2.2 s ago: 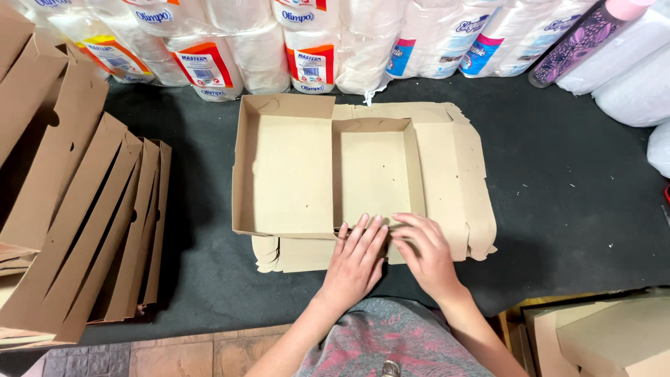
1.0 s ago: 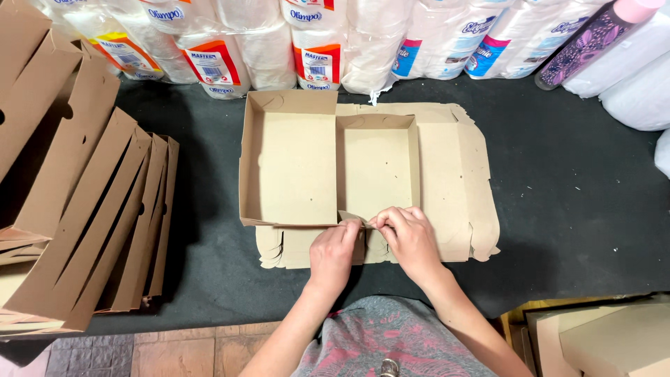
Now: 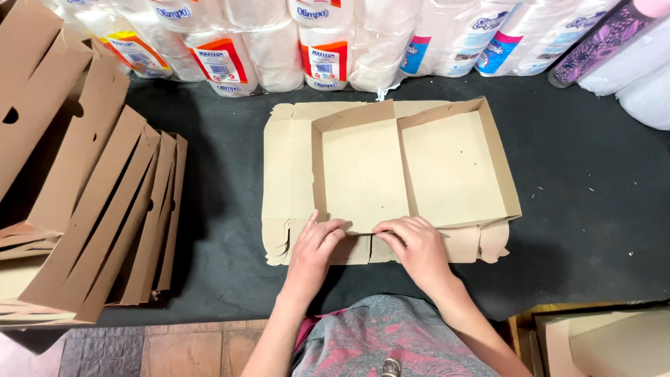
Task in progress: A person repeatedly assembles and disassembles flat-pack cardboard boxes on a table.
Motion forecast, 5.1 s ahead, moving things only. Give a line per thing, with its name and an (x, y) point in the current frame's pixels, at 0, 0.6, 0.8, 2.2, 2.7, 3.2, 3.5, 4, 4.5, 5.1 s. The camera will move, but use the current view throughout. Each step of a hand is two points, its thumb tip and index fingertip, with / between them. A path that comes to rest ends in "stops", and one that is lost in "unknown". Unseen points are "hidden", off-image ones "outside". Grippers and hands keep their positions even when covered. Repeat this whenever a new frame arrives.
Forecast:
brown cardboard clamshell box: (406, 170) (407, 168) (416, 167) (302, 180) (321, 170) (333, 174) (333, 173) (342, 175) (345, 176) (376, 169)
left hand: (337, 235)/(342, 237) (335, 232)/(335, 233) (328, 245)/(325, 247) (396, 288)/(375, 263) (360, 227)/(356, 229) (370, 226)/(363, 231) (372, 228)/(367, 230) (377, 231)/(375, 233) (377, 232)/(375, 236) (376, 236)/(397, 219)
right hand: (381, 235)/(377, 229) (380, 223)/(374, 220) (392, 225)/(389, 224) (443, 234)/(420, 212) (409, 239)/(409, 235) (393, 239)/(393, 238) (397, 241)/(397, 241) (391, 238)/(387, 238) (406, 237)/(404, 236) (410, 235)/(408, 230)

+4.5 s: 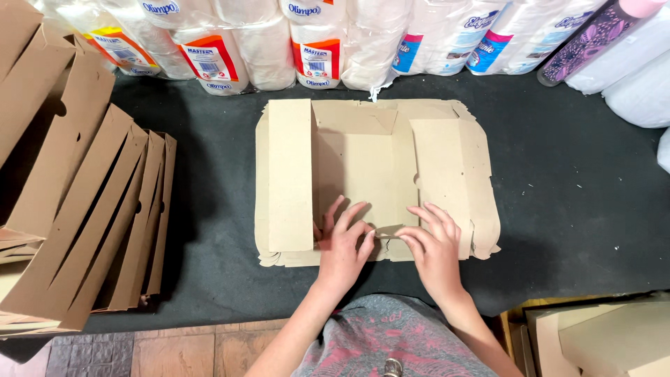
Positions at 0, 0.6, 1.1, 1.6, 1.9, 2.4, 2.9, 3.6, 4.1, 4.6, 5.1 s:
brown cardboard clamshell box: (340, 176) (371, 168) (363, 165) (376, 156) (374, 154) (385, 159) (397, 163) (399, 161) (399, 160) (398, 168) (425, 197)
left hand: (372, 232)/(371, 236) (372, 235)/(393, 218) (323, 221)/(322, 214) (352, 229)/(346, 233) (352, 230)/(346, 235) (336, 227)/(335, 228) (326, 233)/(328, 231) (327, 234)/(328, 233) (314, 239)/(319, 239) (274, 213)/(300, 190) (268, 205)/(264, 201)
right hand: (402, 236)/(399, 235) (405, 234)/(404, 229) (428, 222)/(423, 229) (376, 243)/(371, 228) (373, 227)/(367, 223) (401, 221)/(396, 220) (356, 231)/(351, 229) (358, 226)/(350, 226) (370, 227)/(363, 226) (552, 207)/(533, 173) (639, 183)/(639, 181)

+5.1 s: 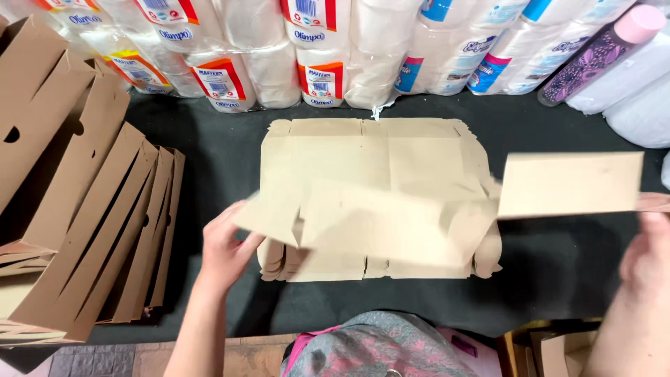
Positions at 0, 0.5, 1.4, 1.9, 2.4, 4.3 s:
brown cardboard clamshell box: (424, 215) (376, 181) (371, 191) (374, 193) (374, 194) (378, 200)
left hand: (270, 221)/(268, 217) (258, 192)/(253, 180) (381, 221)/(373, 188) (377, 221)/(373, 190) (378, 222)/(373, 190) (378, 264)/(371, 232)
right hand: (638, 204)/(638, 202) (500, 155)/(498, 148) (471, 229)/(482, 204) (402, 196)/(409, 173) (418, 168)/(429, 146) (626, 201)/(647, 235)

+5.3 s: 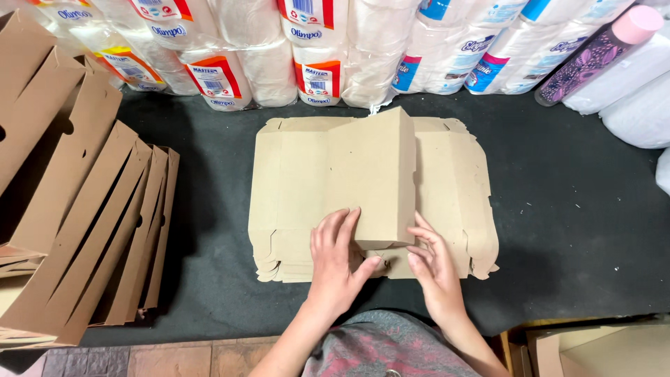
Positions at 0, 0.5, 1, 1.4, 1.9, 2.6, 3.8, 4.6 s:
brown cardboard clamshell box: (372, 180) (346, 187) (326, 172) (341, 185) (345, 178) (338, 181) stops
left hand: (381, 256)/(358, 209) (344, 236)/(351, 205) (304, 223)/(272, 192) (256, 232)/(251, 218) (384, 283)/(404, 271) (378, 266)/(390, 240) (344, 245)/(352, 241) (356, 242)/(356, 249)
right hand: (409, 256)/(409, 230) (347, 235)/(357, 179) (377, 220)/(391, 168) (422, 240)/(433, 195) (418, 227)/(420, 202) (403, 247)/(404, 246) (385, 243)/(388, 246) (380, 242)/(388, 246)

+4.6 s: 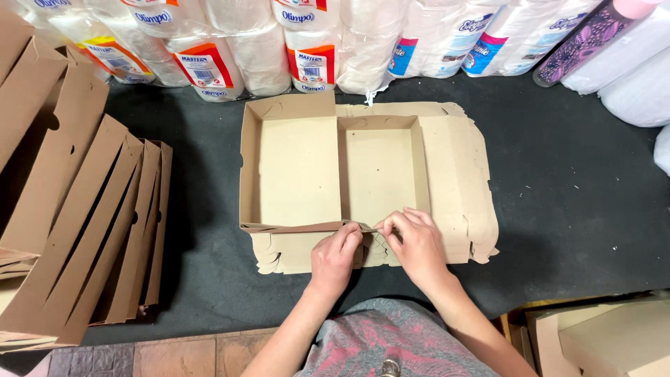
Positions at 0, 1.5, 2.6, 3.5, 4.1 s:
brown cardboard clamshell box: (338, 170) (395, 174) (393, 192) (294, 177) (336, 172)
left hand: (357, 232)/(357, 239) (328, 241)/(328, 241) (301, 176)/(312, 176) (350, 258)/(365, 240) (379, 235)/(375, 235)
right hand: (381, 231)/(389, 235) (364, 234)/(373, 233) (401, 273)/(398, 289) (428, 243)/(423, 232) (400, 237)/(401, 236)

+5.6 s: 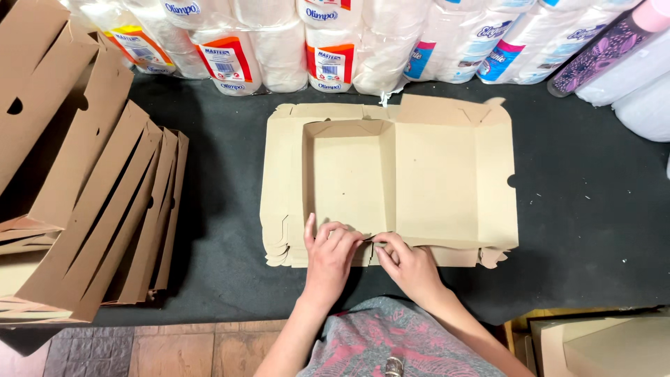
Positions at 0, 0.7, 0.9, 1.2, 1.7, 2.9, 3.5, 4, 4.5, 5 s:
brown cardboard clamshell box: (398, 178) (402, 177) (407, 177) (411, 176) (412, 177) (412, 162) (379, 172) stops
left hand: (363, 239)/(362, 239) (363, 229)/(362, 230) (344, 239)/(347, 239) (332, 235)/(336, 229) (328, 234)/(328, 233) (245, 190)/(234, 188) (280, 210)/(259, 187) (384, 233)/(387, 196) (352, 225)/(366, 193) (364, 231)/(383, 207)
right hand: (379, 249)/(376, 241) (393, 239)/(389, 238) (422, 238)/(412, 242) (371, 250)/(363, 227) (365, 229)/(358, 228) (572, 187)/(591, 172) (491, 213)/(506, 190) (487, 207)/(495, 190) (488, 210)/(499, 193) (494, 213)/(505, 192)

